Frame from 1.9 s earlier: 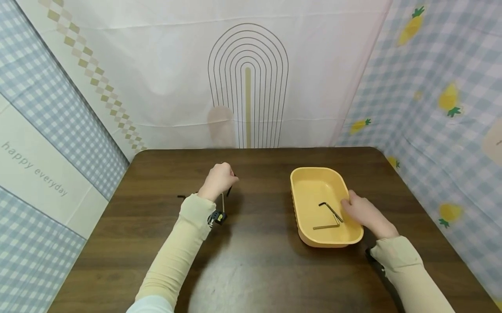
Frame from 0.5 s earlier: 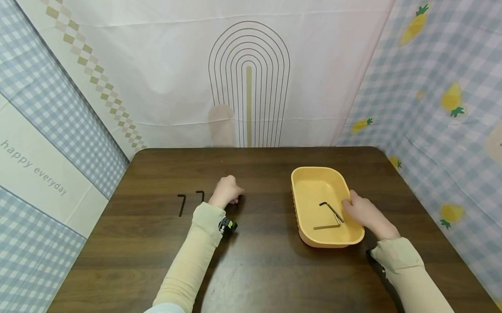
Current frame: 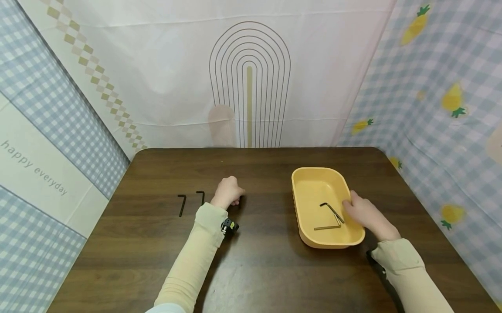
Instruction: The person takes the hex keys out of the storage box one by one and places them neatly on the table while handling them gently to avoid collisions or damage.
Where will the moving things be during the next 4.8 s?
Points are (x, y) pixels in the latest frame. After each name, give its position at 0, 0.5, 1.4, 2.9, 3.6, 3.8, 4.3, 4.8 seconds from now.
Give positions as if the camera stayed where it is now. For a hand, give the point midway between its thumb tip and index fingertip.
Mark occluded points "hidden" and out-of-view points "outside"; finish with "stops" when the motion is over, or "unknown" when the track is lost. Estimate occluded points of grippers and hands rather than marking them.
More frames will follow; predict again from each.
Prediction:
left hand: (244, 195) (243, 195) (243, 195) (252, 177) (296, 169) (310, 168) (323, 179) (326, 194)

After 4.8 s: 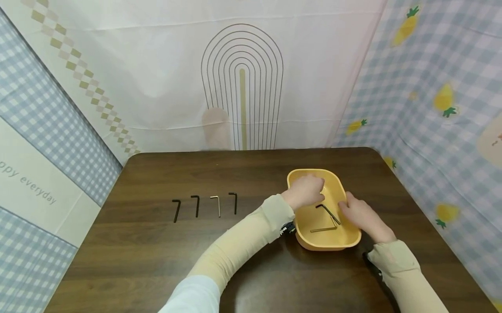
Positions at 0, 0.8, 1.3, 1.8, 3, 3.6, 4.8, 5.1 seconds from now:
black hex key: (329, 212) (329, 212) (329, 212) (329, 213) (324, 218) (316, 225) (320, 221) (322, 218)
left hand: (322, 195) (320, 206) (321, 202) (319, 204) (319, 206) (318, 212) (325, 206) (330, 204)

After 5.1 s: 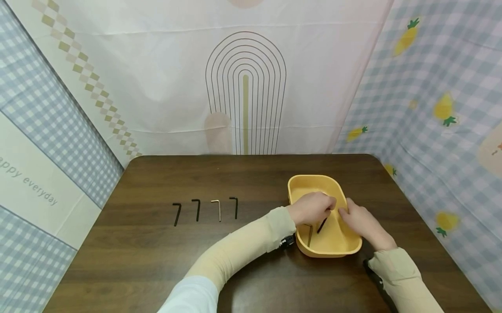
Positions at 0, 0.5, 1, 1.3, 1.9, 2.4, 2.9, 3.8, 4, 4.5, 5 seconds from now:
black hex key: (322, 224) (334, 220) (332, 215) (318, 195) (274, 166) (266, 173) (261, 193) (256, 206) stops
left hand: (331, 211) (348, 207) (348, 201) (331, 181) (283, 152) (272, 160) (266, 179) (262, 191) (262, 191) (260, 192) (258, 193)

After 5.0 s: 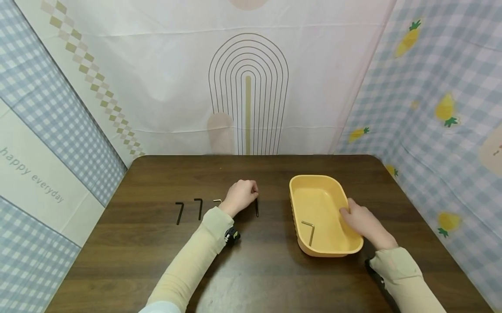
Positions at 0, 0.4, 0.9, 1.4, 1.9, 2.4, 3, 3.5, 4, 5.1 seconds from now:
left hand: (259, 193) (258, 193) (257, 194) (255, 195) (256, 197) (256, 198) (256, 198) (256, 198) (256, 198) (284, 188)

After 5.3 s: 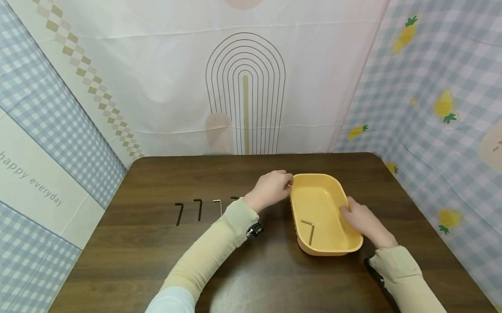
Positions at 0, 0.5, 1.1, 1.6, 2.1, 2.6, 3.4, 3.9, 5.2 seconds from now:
gold hex key: (312, 230) (312, 230) (312, 230) (311, 236) (310, 237) (310, 239) (313, 241) (324, 233) (312, 237)
left hand: (292, 186) (311, 202) (314, 223) (314, 225) (313, 226) (312, 226) (313, 226) (320, 220) (317, 219)

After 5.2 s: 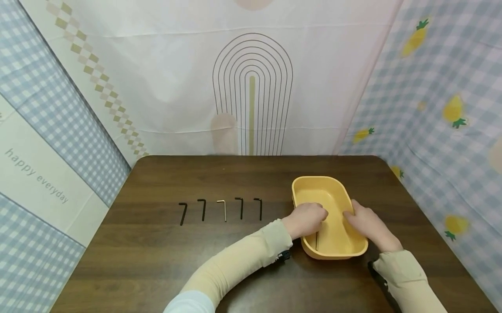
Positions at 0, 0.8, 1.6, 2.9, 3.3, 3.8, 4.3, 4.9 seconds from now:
gold hex key: (317, 240) (317, 240) (337, 206) (288, 179) (281, 180) (283, 185) (283, 199) (284, 208)
left hand: (322, 222) (321, 222) (347, 192) (296, 163) (287, 164) (286, 169) (287, 184) (287, 193)

